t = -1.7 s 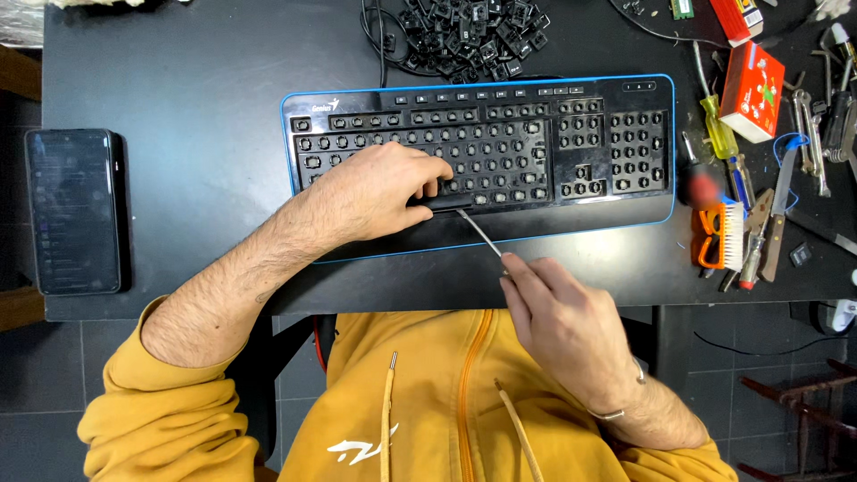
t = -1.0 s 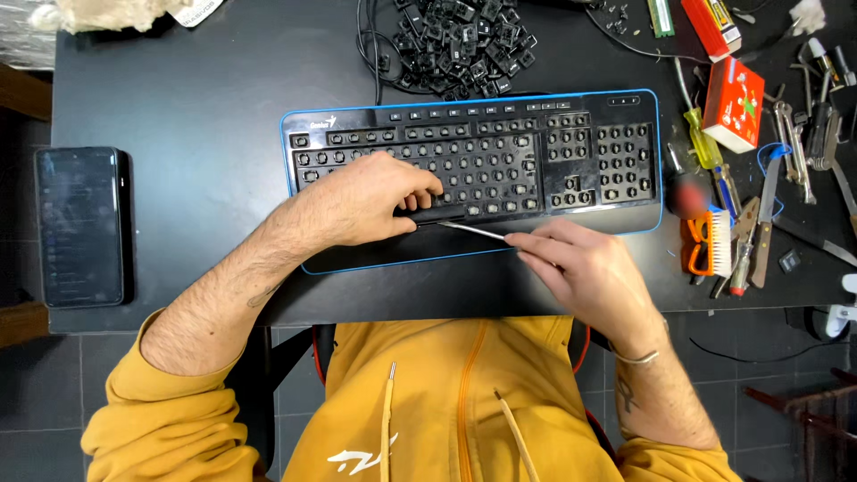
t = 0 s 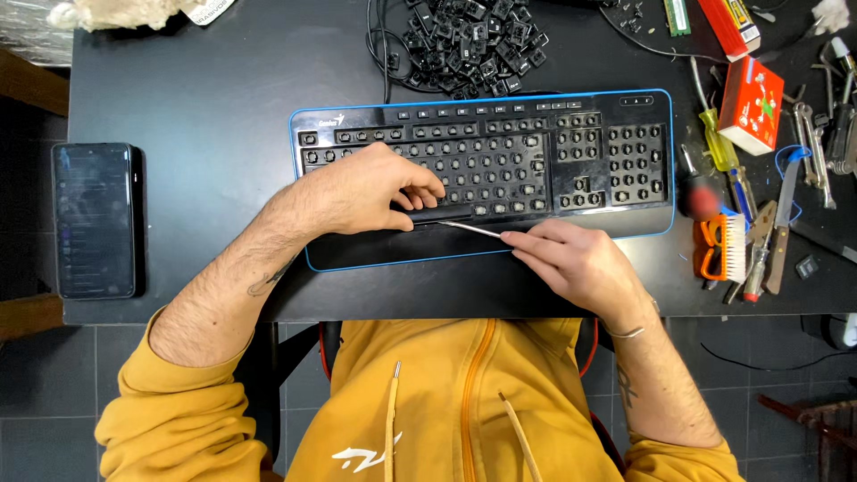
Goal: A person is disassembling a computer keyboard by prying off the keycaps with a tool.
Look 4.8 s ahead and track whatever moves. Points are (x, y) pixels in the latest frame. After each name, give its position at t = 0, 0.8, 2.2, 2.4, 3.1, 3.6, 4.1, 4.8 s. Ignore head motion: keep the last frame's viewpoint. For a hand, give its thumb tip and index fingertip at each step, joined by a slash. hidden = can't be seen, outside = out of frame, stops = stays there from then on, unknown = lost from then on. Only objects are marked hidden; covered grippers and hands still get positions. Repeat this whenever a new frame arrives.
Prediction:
red-handled flat screwdriver: (499, 236) (492, 246) (544, 232) (547, 227) (527, 223) (524, 221) (522, 231) (514, 234)
left hand: (412, 229)/(438, 205) (411, 229)/(436, 202) (421, 216)/(438, 204) (420, 214)/(442, 202) (425, 221)/(436, 206) stops
right hand: (520, 249)/(506, 237) (512, 267)/(497, 252) (569, 246)/(554, 235) (571, 244)/(555, 228) (538, 231)/(524, 223) (538, 229)/(526, 223) (538, 243)/(525, 233) (529, 245)/(519, 235)

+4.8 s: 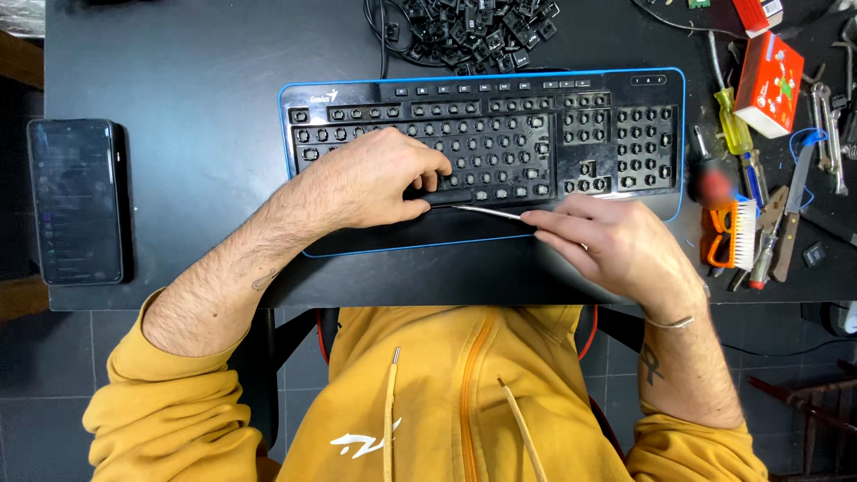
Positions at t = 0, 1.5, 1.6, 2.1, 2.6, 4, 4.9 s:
red-handled flat screwdriver: (520, 218) (486, 227) (480, 231) (489, 221) (486, 229) (465, 233) (532, 215)
long black spacebar keycap: (427, 197) (420, 199) (420, 200) (421, 201) (420, 203) (407, 201) (428, 200)
left hand: (429, 204)/(437, 188) (428, 203)/(437, 184) (424, 203)/(434, 183) (418, 211)/(434, 187) (407, 217)/(430, 190) (407, 205)/(433, 187) (416, 190)/(428, 190)
right hand: (535, 231)/(525, 219) (508, 246)/(497, 234) (510, 250)/(495, 239) (503, 233)/(491, 222) (516, 241)/(494, 233) (485, 248)/(469, 233) (538, 242)/(540, 227)

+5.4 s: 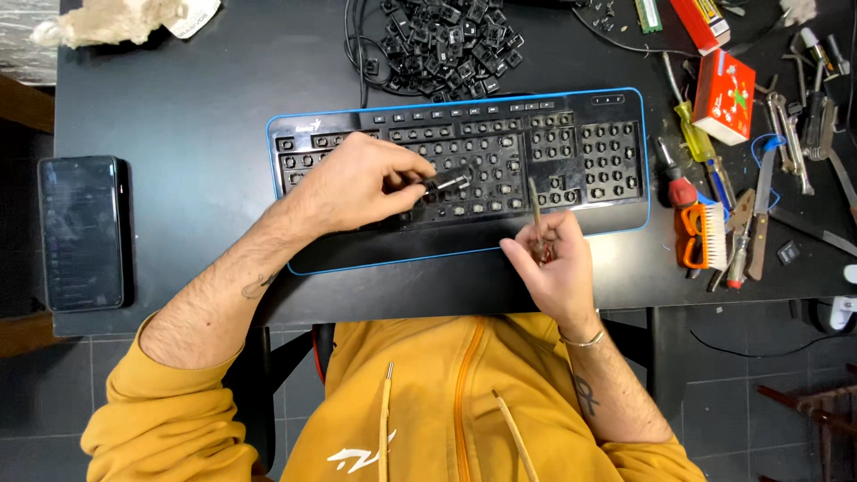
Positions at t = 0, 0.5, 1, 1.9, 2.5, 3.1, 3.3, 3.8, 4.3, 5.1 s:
red-handled flat screwdriver: (537, 222) (518, 201) (525, 190) (538, 181) (563, 152) outside (560, 19) (542, 179) (443, 239) (449, 232)
long black spacebar keycap: (431, 187) (456, 205) (460, 206) (478, 194) (497, 174) (486, 25) (459, 26) stops
left hand: (419, 190)/(435, 177) (441, 201)/(457, 197) (443, 208)/(459, 202) (434, 199)/(454, 179) (409, 149)/(427, 136) (381, 277)/(423, 158) (383, 276)/(427, 160) (406, 260)/(438, 142) (340, 223)/(357, 205) (363, 231)/(376, 219)
right hand: (508, 239)/(528, 235) (476, 226)/(487, 192) (488, 212)/(496, 192) (507, 195)/(508, 190) (534, 174)/(531, 173) (515, 30)/(525, 27) (517, 68)/(537, 38) (554, 209)/(553, 183) (464, 251)/(456, 240) (461, 238)/(447, 229)

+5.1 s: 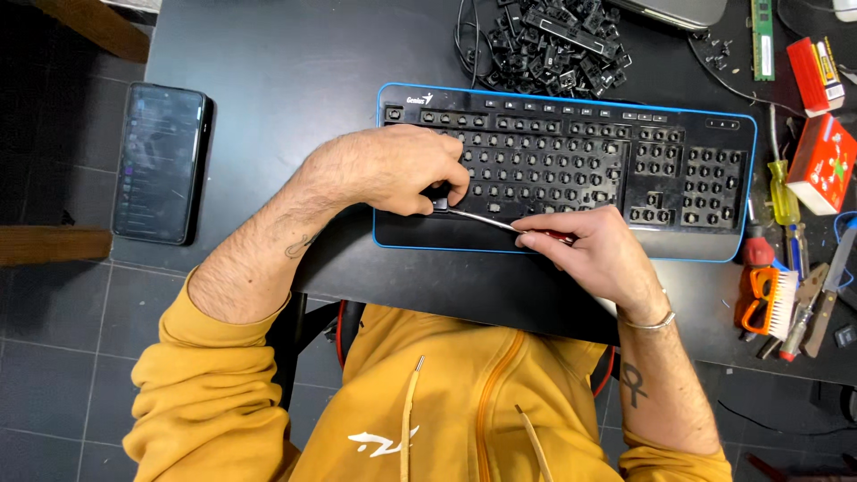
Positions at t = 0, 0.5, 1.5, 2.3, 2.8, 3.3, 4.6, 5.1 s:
red-handled flat screwdriver: (514, 229) (513, 224) (496, 240) (512, 264) (508, 233) (507, 227) (481, 230) (498, 239)
right hand: (526, 236)/(513, 226) (523, 238)/(512, 227) (505, 257)/(497, 245) (524, 290)/(520, 271) (521, 248)/(513, 240) (520, 238)/(505, 227) (497, 253)/(482, 234) (515, 254)/(504, 242)

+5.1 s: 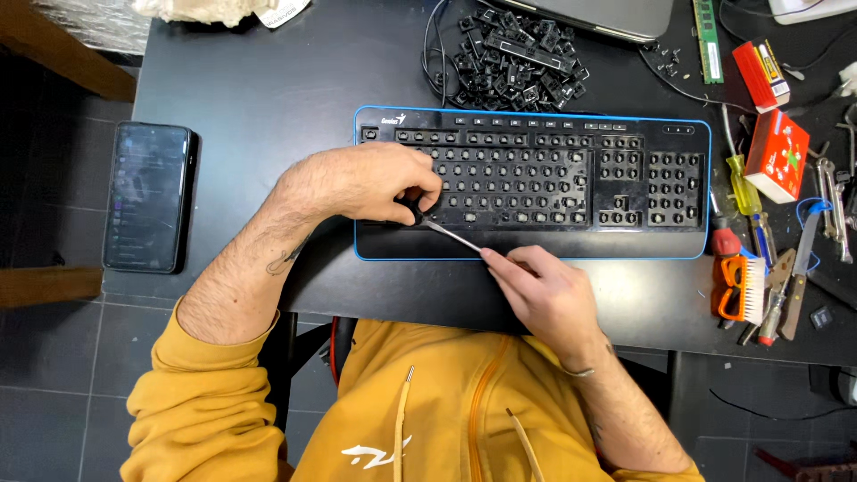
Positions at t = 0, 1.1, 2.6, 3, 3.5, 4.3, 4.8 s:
red-handled flat screwdriver: (479, 250) (522, 254) (489, 257) (481, 251) (477, 233) (455, 230) (454, 227)
small black Alt keycap: (415, 210) (505, 45) hidden hidden hidden hidden hidden
left hand: (411, 221)/(421, 208) (504, 60)/(518, 44) unknown
right hand: (497, 264)/(486, 252) (528, 270)/(526, 262) (500, 269)/(504, 257) (487, 262)/(491, 250) (488, 241)/(481, 231) (464, 236)/(449, 229) (463, 235)/(450, 229)

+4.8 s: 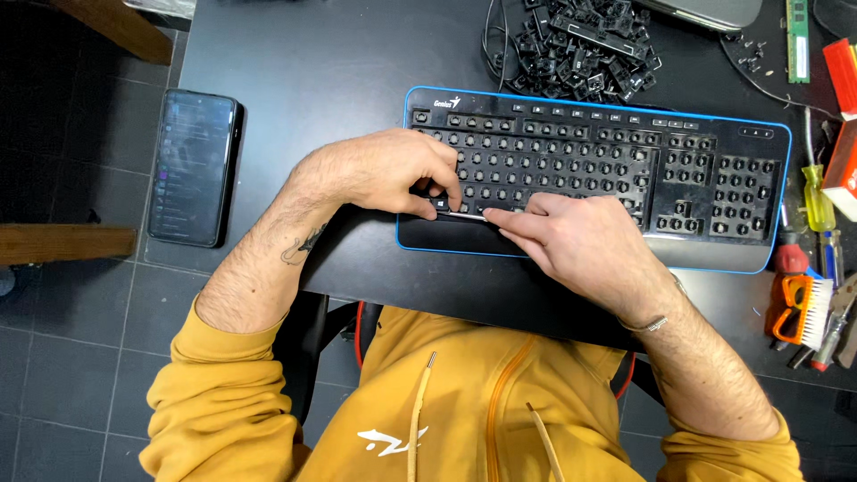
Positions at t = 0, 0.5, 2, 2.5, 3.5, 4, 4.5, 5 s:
red-handled flat screwdriver: (498, 220) (524, 237) (555, 255) (555, 257) (556, 252) (499, 232) (490, 225) (476, 231)
long black spacebar keycap: (599, 37) (599, 37) (599, 37) (617, 65) (616, 81) stops
black Windows-logo keycap: (439, 204) (436, 206) (577, 11) hidden hidden hidden hidden hidden
left hand: (434, 218)/(452, 208) (433, 217)/(447, 203) (569, 17)/(589, 8) (574, 42)/(608, 29) (450, 166)/(464, 156) (404, 213)/(430, 201) (399, 213)/(430, 201) (400, 220)/(432, 208)
right hand: (508, 229)/(493, 220) (538, 250)/(524, 232) (568, 266)/(554, 255) (568, 266)/(554, 255) (567, 269)/(568, 257) (515, 245)/(505, 238) (503, 233)/(491, 222) (489, 235)/(475, 230)

